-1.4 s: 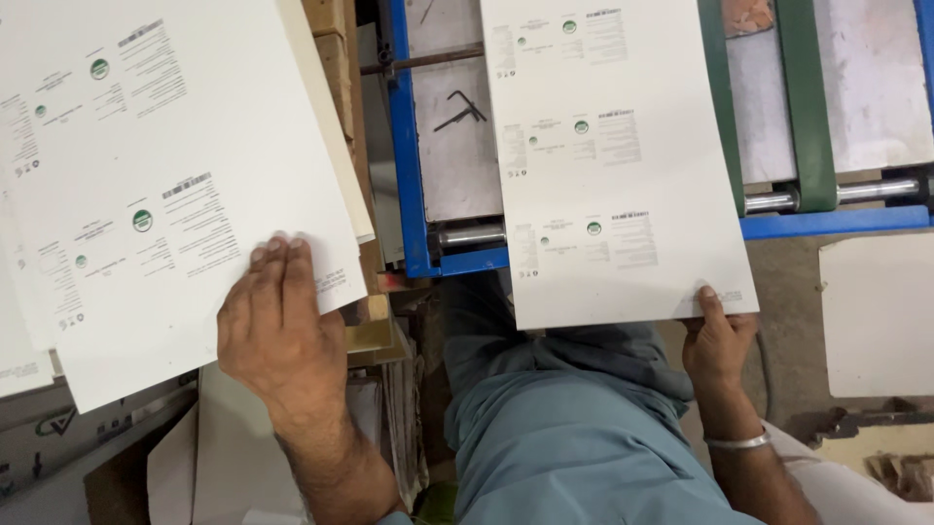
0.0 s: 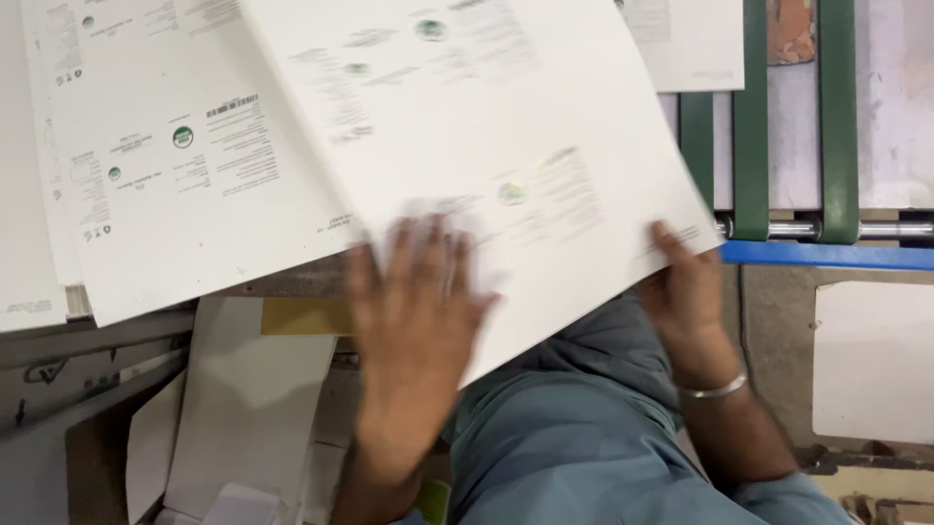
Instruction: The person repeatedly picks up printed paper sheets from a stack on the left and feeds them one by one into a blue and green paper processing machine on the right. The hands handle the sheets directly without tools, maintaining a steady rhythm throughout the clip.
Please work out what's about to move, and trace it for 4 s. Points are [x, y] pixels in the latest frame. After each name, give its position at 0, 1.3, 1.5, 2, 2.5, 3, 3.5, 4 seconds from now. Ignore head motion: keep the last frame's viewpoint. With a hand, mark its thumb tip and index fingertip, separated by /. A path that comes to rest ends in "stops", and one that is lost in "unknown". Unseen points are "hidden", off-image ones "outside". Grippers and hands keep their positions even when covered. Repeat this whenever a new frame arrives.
printed white paper sheet: [474, 131] [675, 70] [735, 41] [735, 41] [735, 41] hidden hidden hidden
printed white paper sheet: [182, 117] [230, 89] [204, 107] [543, 118] [676, 132] [646, 165] [645, 84] [625, 68]
printed white paper sheet: hidden hidden hidden [225, 70] [225, 70] [225, 70] [231, 89] [221, 168]
left hand: [497, 295]/[458, 235] [343, 262]/[342, 214] [337, 284]/[316, 228] [590, 398]/[587, 329] [582, 408]/[579, 345] [582, 521]/[609, 453] [351, 262]/[335, 213] [326, 268]/[303, 220]
right hand: [656, 228]/[657, 202] [692, 222]/[676, 218] [643, 249]/[622, 234] [691, 238]/[691, 216] [748, 288]/[759, 268] [724, 312]/[730, 296] [711, 217]/[695, 213] [708, 255]/[687, 244]

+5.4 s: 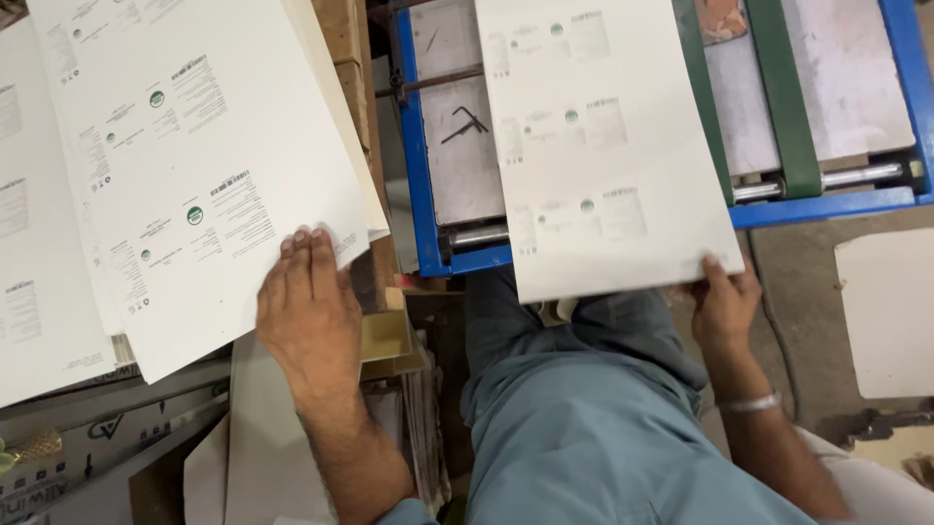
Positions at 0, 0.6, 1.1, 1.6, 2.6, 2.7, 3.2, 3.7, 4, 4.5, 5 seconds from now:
printed white paper sheet: [601, 124] [574, 76] [574, 76] hidden hidden hidden hidden hidden hidden hidden hidden
printed white paper sheet: [197, 139] [195, 182] [337, 189] [603, 89] [578, 87] [572, 77] [548, 85] hidden hidden hidden hidden
printed white paper sheet: hidden hidden [121, 261] [177, 162] [175, 150] [168, 157] [329, 179] [587, 90] [616, 98] [583, 120] [574, 71]
printed white paper sheet: hidden hidden hidden hidden hidden hidden [104, 243] [153, 219] [175, 169] [177, 130] [183, 132]
left hand: [338, 264]/[318, 231] [281, 280]/[259, 249] [488, 282]/[472, 239] [321, 268]/[298, 230] [321, 262]/[300, 241] [327, 264]/[300, 239] [509, 274]/[479, 215] [333, 233]/[279, 187] [303, 206]/[261, 183] [326, 238]/[304, 222] [343, 252]/[313, 228]
right hand: [710, 255]/[707, 245] [674, 230]/[659, 226] [561, 280]/[521, 254] [698, 181]/[712, 162] [669, 191]/[666, 184] [655, 192]/[643, 190] [542, 234]/[515, 201] [709, 178]/[722, 153] [725, 211]/[737, 190] [693, 249]/[696, 232] [653, 184]/[639, 182]

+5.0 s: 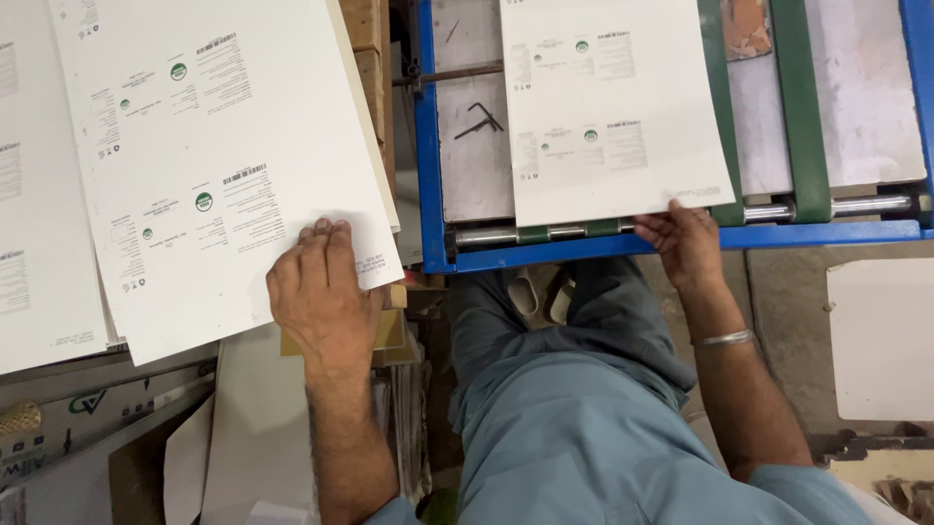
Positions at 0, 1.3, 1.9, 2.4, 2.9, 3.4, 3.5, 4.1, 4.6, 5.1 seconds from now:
printed white paper sheet: [610, 80] [504, 26] hidden hidden hidden hidden hidden hidden hidden hidden
printed white paper sheet: [226, 124] [632, 114] [622, 111] [622, 52] [622, 52] [622, 52] [622, 52] hidden hidden hidden
printed white paper sheet: hidden [217, 129] [220, 112] [216, 115] [398, 127] [641, 96] [635, 116] [613, 109] [585, 56] [585, 56]
printed white paper sheet: hidden hidden hidden hidden [161, 148] [195, 111] [203, 108] [217, 108] [197, 152] [300, 175]
left hand: [370, 251]/[344, 226] [345, 255]/[334, 245] [340, 273]/[333, 246] [329, 276]/[313, 247] [560, 321]/[540, 267] [338, 252]/[324, 222] [336, 251]/[326, 224] [345, 252]/[328, 231] [355, 299]/[329, 250] [468, 286]/[450, 230]
right hand: [678, 199]/[664, 196] [724, 252]/[737, 233] [697, 238]/[706, 222] [659, 236]/[641, 227] [581, 245]/[566, 220] [729, 224]/[743, 205] [723, 254]/[733, 234] [697, 240]/[710, 226] [666, 228]/[648, 219] [568, 283]/[536, 246]

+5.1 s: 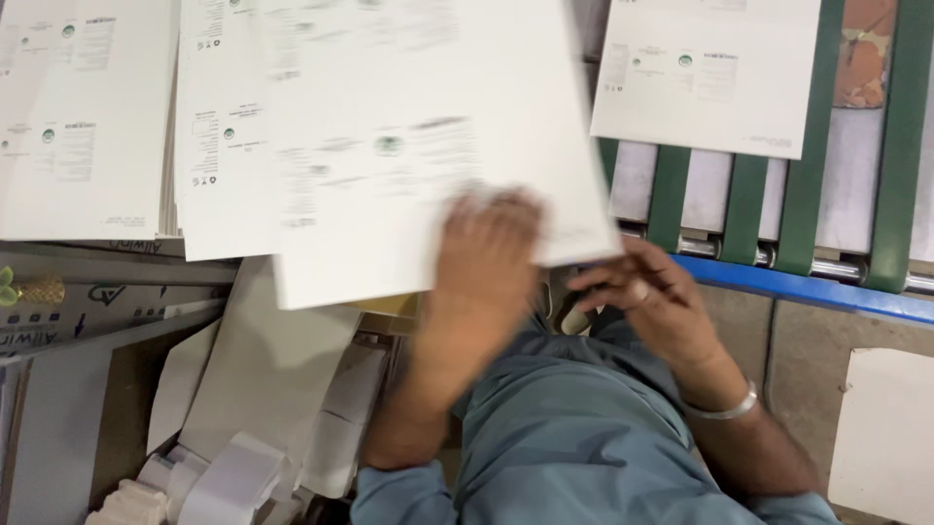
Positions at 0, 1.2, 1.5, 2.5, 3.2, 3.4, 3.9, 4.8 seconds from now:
printed white paper sheet: [430, 102] [710, 143] [712, 102] [760, 31] hidden hidden hidden hidden
printed white paper sheet: [226, 102] [337, 36] [333, 45] [507, 63] [712, 133] [700, 137] [717, 86] hidden
printed white paper sheet: hidden hidden hidden [272, 10] [335, 12] [332, 21] [349, 18] [671, 108]
left hand: [536, 263]/[535, 202] [407, 201]/[409, 179] [413, 206]/[411, 181] [608, 287]/[606, 216] [416, 192]/[412, 160] [408, 184]/[404, 160] [415, 199]/[414, 167] [473, 207]/[435, 144]
right hand: [637, 285]/[612, 241] [761, 306]/[775, 293] [763, 232]/[762, 225] [619, 251]/[607, 210] [758, 297]/[772, 279] [747, 297]/[758, 282] [733, 226]/[721, 218] [769, 213]/[789, 181]

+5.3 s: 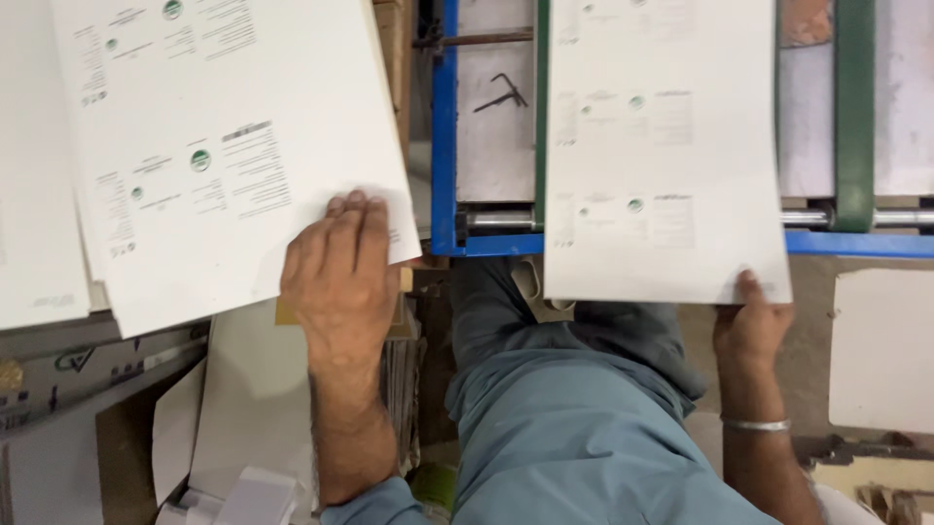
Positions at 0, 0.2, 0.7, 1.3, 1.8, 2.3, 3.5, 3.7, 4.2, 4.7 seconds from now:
printed white paper sheet: [664, 114] [658, 131] [660, 71] [677, 28] [677, 28] hidden hidden hidden hidden hidden
printed white paper sheet: [233, 102] [236, 78] [245, 74] [325, 117] [406, 123] [610, 107] [672, 34] [672, 34] [672, 34] hidden
printed white paper sheet: hidden hidden hidden [135, 138] [135, 138] [239, 95] [270, 63] [440, 91] [688, 73] [658, 129]
printed white paper sheet: hidden hidden hidden hidden hidden hidden [129, 68] [129, 68] [216, 54] [225, 52]
left hand: [391, 220]/[381, 197] [385, 225]/[367, 197] [387, 241]/[373, 214] [459, 270]/[463, 218] [584, 291]/[560, 248] [368, 256]/[355, 217] [365, 257]/[363, 209] [565, 295]/[559, 244] [368, 229]/[351, 188] [357, 216]/[352, 201]
right hand: [749, 272]/[757, 257] [734, 288]/[740, 275] [717, 206]/[710, 198] [609, 278]/[580, 242] [589, 308]/[553, 244] [756, 206]/[764, 183] [644, 218]/[621, 196] [588, 274]/[562, 228] [761, 193]/[785, 176] [731, 285]/[738, 271]

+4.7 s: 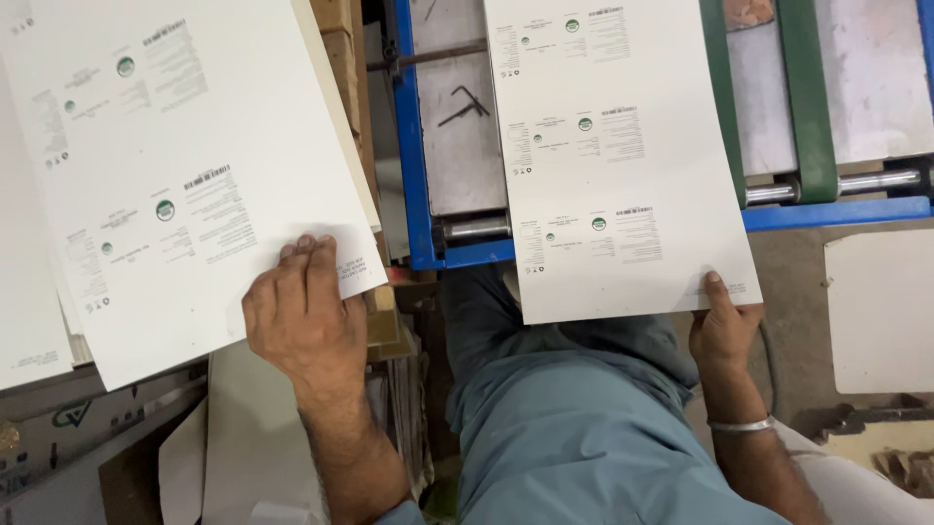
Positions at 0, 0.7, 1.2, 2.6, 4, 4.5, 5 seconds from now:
printed white paper sheet: [613, 139] [599, 67] [599, 67] hidden hidden hidden hidden
printed white paper sheet: [175, 131] [173, 156] [254, 180] [610, 91] [491, 32] [491, 32] hidden
printed white paper sheet: hidden hidden [72, 206] [186, 133] [633, 105] [619, 158] [608, 70]
left hand: [332, 254]/[325, 241] [322, 280]/[299, 249] [400, 290]/[370, 249] [333, 261]/[325, 248] [322, 262]/[309, 238] [329, 266]/[319, 244] [332, 271]/[323, 247]
right hand: [712, 276]/[717, 261] [693, 217]/[675, 211] [598, 260]/[570, 237] [693, 205]/[701, 188] [729, 233]/[746, 214] [705, 294]/[707, 279] [687, 219]/[672, 217]

